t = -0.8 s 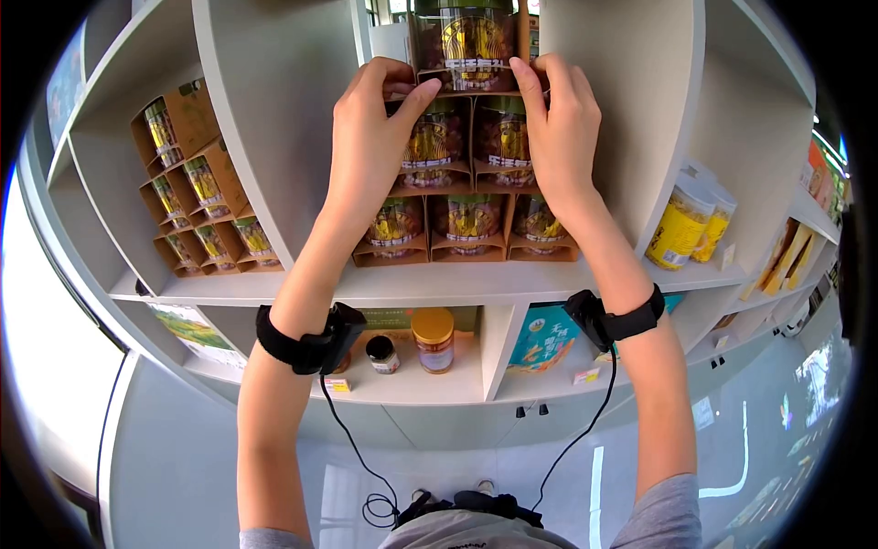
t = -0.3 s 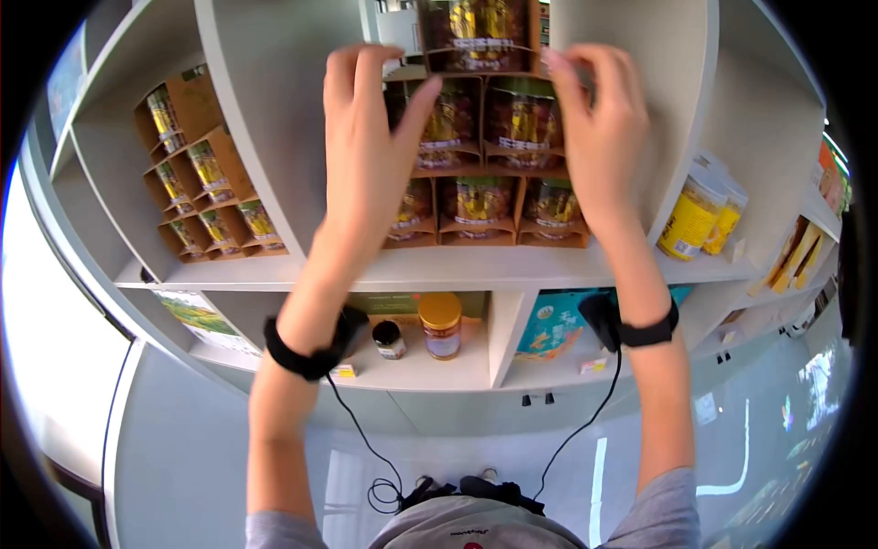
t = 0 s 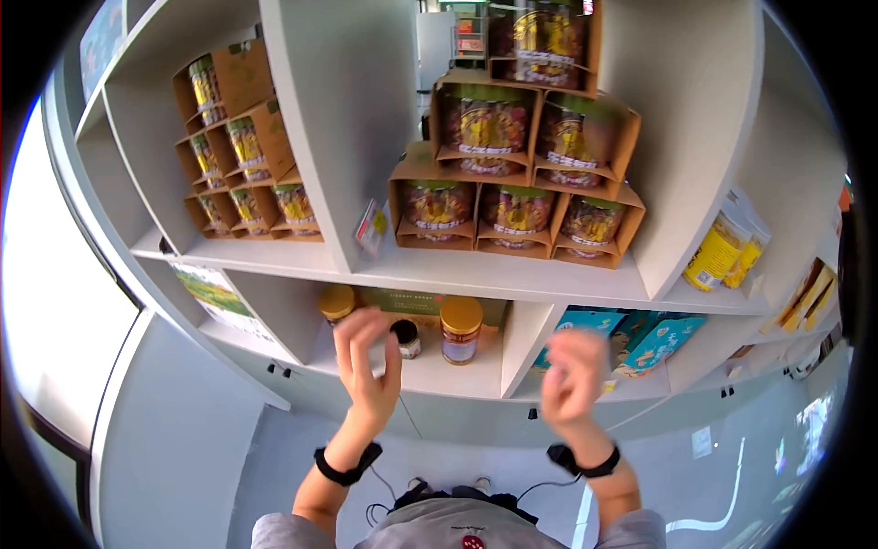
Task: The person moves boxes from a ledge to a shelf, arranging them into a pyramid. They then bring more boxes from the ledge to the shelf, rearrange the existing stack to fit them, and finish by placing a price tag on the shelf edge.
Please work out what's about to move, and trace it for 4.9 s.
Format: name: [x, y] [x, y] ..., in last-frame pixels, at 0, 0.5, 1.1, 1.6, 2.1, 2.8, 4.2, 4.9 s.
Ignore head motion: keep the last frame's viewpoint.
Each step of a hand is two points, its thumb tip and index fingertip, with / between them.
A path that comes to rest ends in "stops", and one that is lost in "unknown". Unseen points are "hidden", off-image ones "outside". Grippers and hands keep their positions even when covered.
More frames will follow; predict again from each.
red, white and yellow price tag: [370, 228] [370, 228] [370, 228] [370, 228] [378, 250] [517, 262] stops
left hand: [391, 336]/[383, 320] [362, 396]/[347, 386] [369, 359]/[334, 347] [382, 289]/[369, 255] [368, 288]/[371, 265] [481, 281]/[474, 264] [460, 354]/[461, 325] [347, 425]/[341, 413]
right hand: [547, 361]/[556, 347] [473, 430]/[474, 424] [465, 423]/[464, 418] [462, 421]/[464, 418] [487, 424]/[490, 421] [546, 306]/[570, 270] [530, 320]/[552, 283] [423, 425]/[416, 409]

